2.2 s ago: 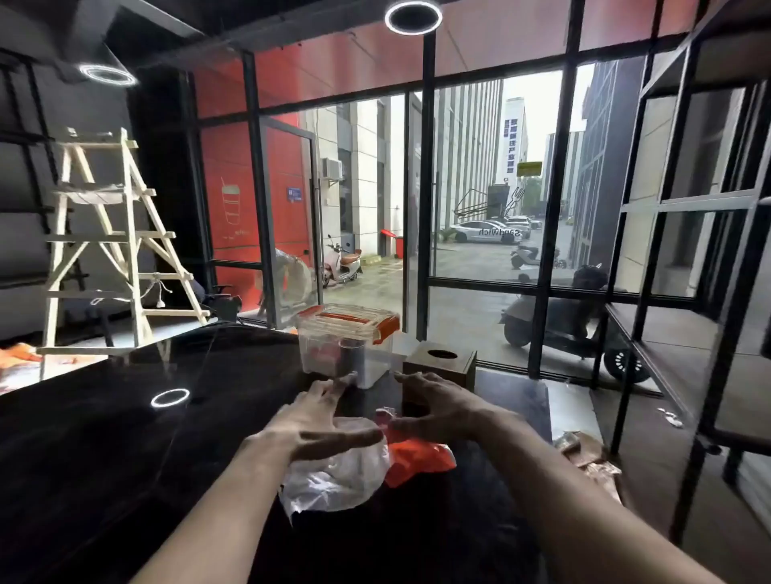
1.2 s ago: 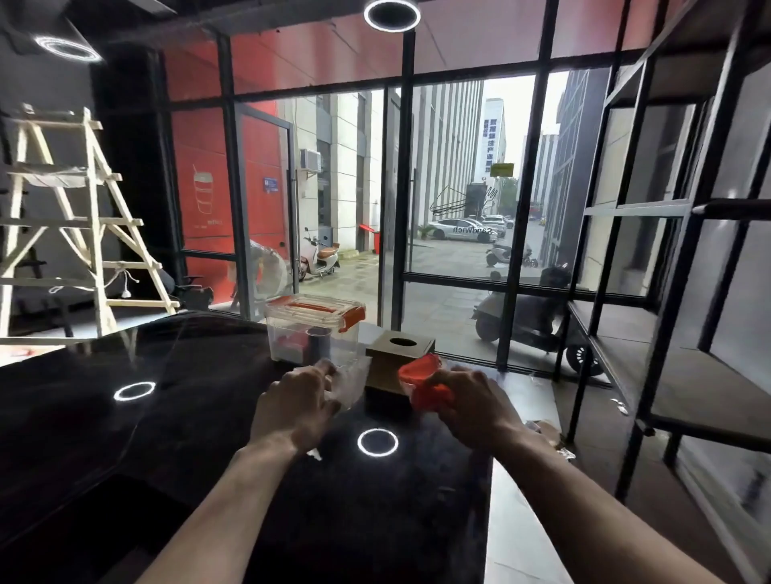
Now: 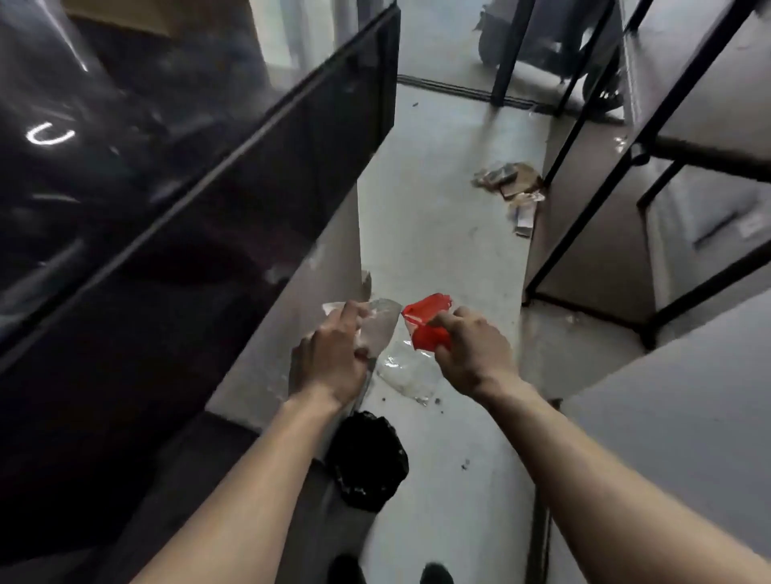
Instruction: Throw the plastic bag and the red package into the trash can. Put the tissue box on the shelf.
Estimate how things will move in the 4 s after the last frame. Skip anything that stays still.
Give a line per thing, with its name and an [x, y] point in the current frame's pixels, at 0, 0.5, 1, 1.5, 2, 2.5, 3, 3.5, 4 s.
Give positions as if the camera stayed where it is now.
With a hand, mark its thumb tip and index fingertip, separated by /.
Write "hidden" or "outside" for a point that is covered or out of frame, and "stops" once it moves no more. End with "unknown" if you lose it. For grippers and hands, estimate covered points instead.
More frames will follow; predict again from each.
translucent white plastic bag: [375, 325] [383, 433] [373, 400] hidden hidden hidden hidden hidden hidden
red package: [426, 321] [418, 432] [389, 417] [378, 447] hidden hidden hidden hidden hidden
wooden tissue box: [139, 14] [139, 14] [139, 14] [139, 14] [139, 14] [139, 14] [139, 14] [139, 14] outside
left hand: [366, 344]/[371, 315] [370, 449]/[375, 425] [359, 429]/[355, 398] [375, 437]/[363, 405] [490, 476]/[459, 373] outside/[581, 414] unknown
right hand: [442, 345]/[428, 323] [427, 452]/[420, 440] [398, 436]/[391, 411] [402, 461]/[411, 427] [511, 458]/[547, 398] outside unknown

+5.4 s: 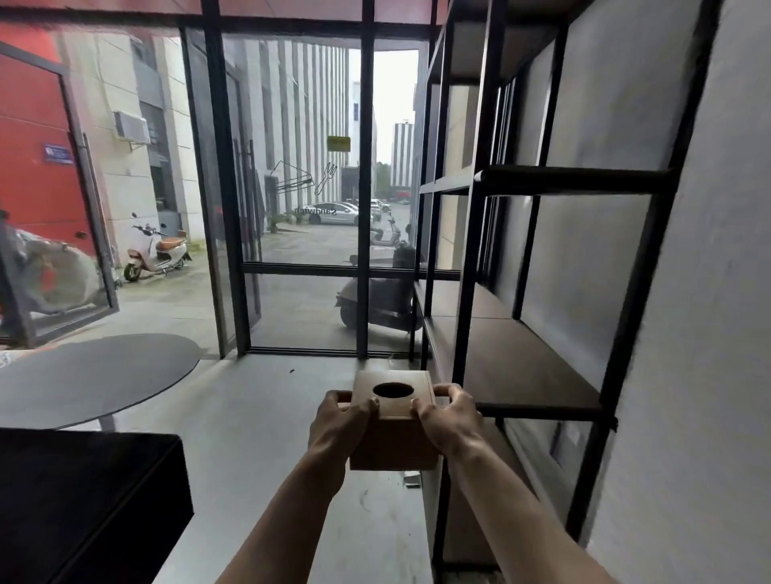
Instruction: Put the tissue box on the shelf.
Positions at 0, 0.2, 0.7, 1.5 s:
wooden tissue box: [393, 418] [376, 361] [353, 308] [365, 263]
left hand: [372, 396]/[358, 394] [359, 343]/[348, 343] [345, 295]/[336, 297] [360, 256]/[356, 257]
right hand: [406, 397]/[421, 389] [386, 342]/[400, 338] [361, 295]/[368, 294] [369, 254]/[374, 255]

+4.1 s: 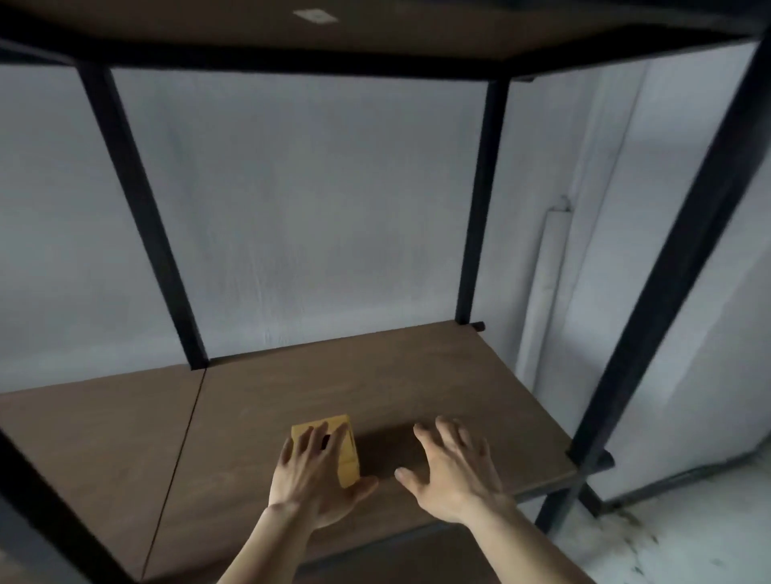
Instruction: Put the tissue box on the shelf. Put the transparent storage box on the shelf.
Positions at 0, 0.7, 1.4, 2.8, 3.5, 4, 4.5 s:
transparent storage box with orange handle: hidden hidden hidden hidden outside [545, 531] [440, 421]

